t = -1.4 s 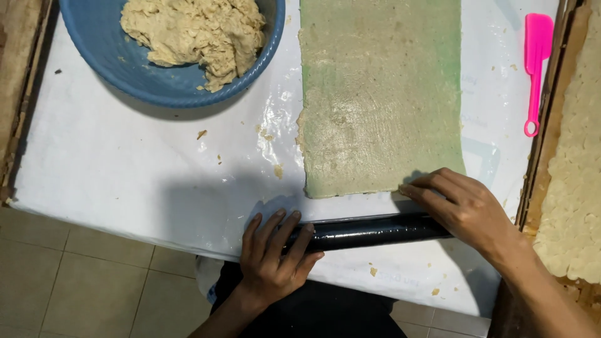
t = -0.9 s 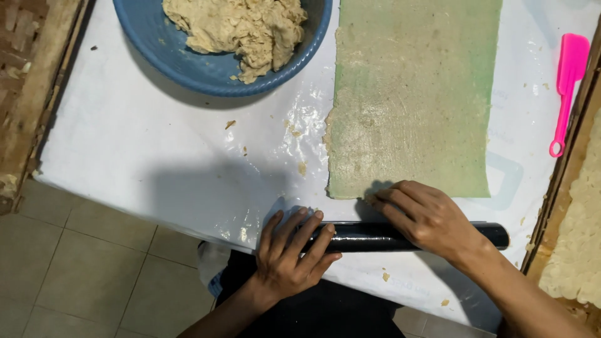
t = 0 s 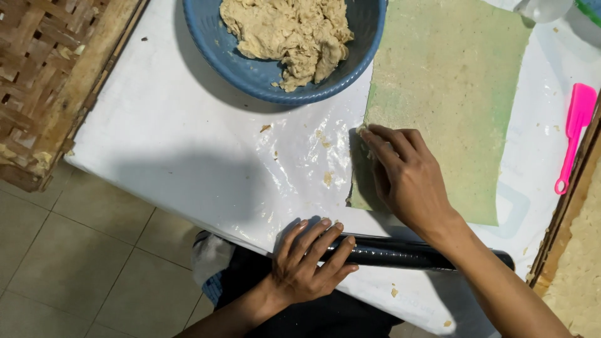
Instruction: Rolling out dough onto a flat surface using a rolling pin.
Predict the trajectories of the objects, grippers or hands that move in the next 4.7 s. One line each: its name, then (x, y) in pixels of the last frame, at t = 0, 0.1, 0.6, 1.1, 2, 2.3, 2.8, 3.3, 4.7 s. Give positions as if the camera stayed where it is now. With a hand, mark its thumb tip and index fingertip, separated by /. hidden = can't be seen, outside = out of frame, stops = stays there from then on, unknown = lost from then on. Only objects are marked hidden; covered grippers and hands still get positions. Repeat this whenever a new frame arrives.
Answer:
right hand: (379, 163)/(366, 131) (373, 157)/(366, 127) (380, 169)/(356, 136) (371, 179)/(349, 151) (397, 91)/(399, 90) (399, 96)/(387, 68) (393, 90)/(381, 66) (385, 89)/(377, 75) outside

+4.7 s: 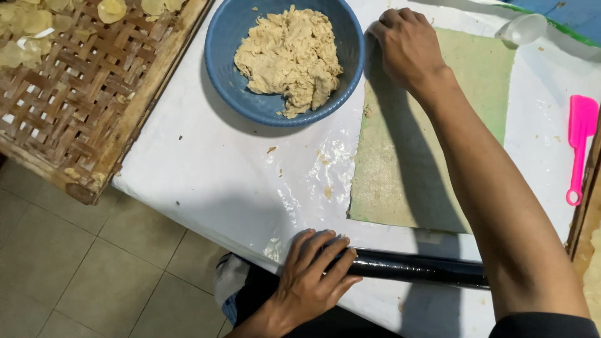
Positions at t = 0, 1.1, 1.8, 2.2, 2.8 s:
black rolling pin: (413, 269) (422, 142) (424, 186) (424, 159) (419, 220)
left hand: (360, 278)/(353, 253) (377, 148)/(371, 123) (388, 249)/(372, 200) (395, 164)/(370, 109) (369, 225)/(362, 197)
right hand: (382, 32)/(373, 26) (428, 118)/(435, 86) (426, 223)/(446, 176) (434, 149)/(455, 106) (441, 281)/(471, 231)

